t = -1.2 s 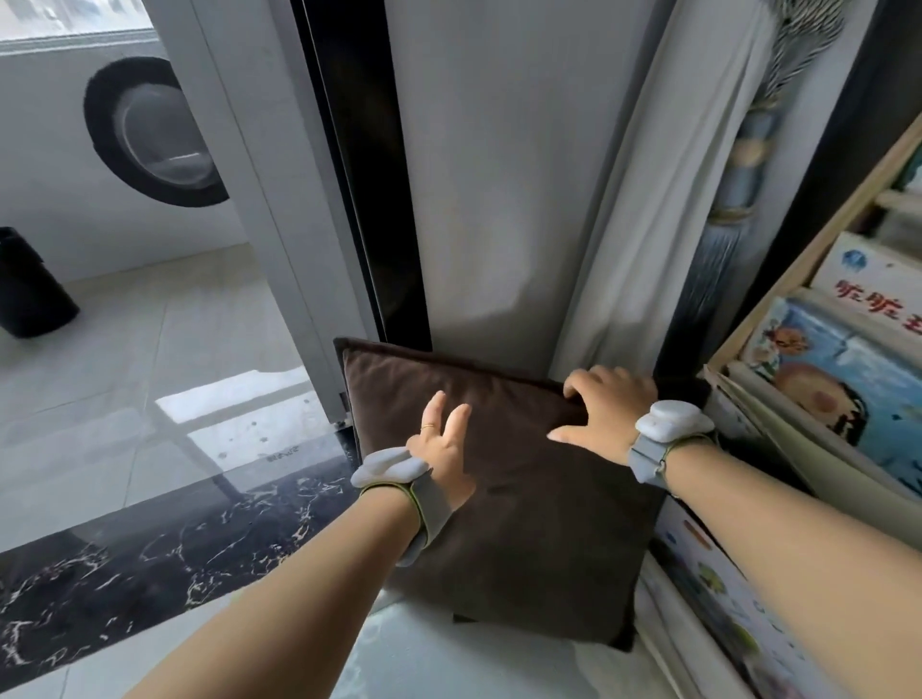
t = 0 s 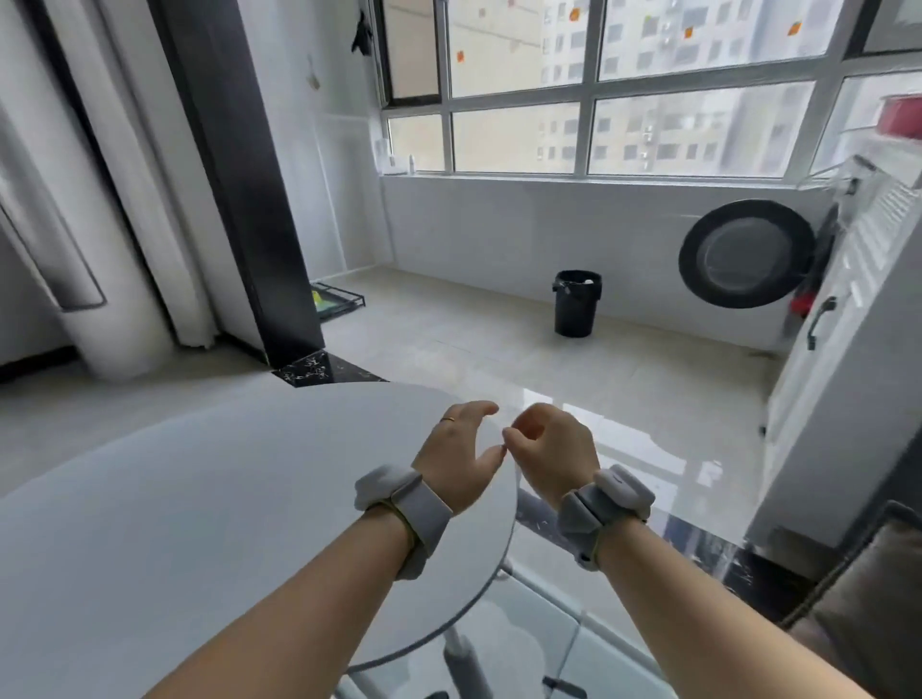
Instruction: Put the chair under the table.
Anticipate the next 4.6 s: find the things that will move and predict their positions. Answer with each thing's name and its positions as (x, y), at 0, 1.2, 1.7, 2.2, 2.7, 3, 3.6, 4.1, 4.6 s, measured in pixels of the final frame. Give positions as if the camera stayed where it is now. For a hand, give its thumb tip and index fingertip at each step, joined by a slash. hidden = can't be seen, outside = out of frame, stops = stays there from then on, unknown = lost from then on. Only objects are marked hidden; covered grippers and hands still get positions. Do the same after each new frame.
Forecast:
left hand: (503, 441)/(497, 402) outside outside outside outside outside unknown
right hand: (505, 424)/(505, 430) outside outside outside outside outside unknown

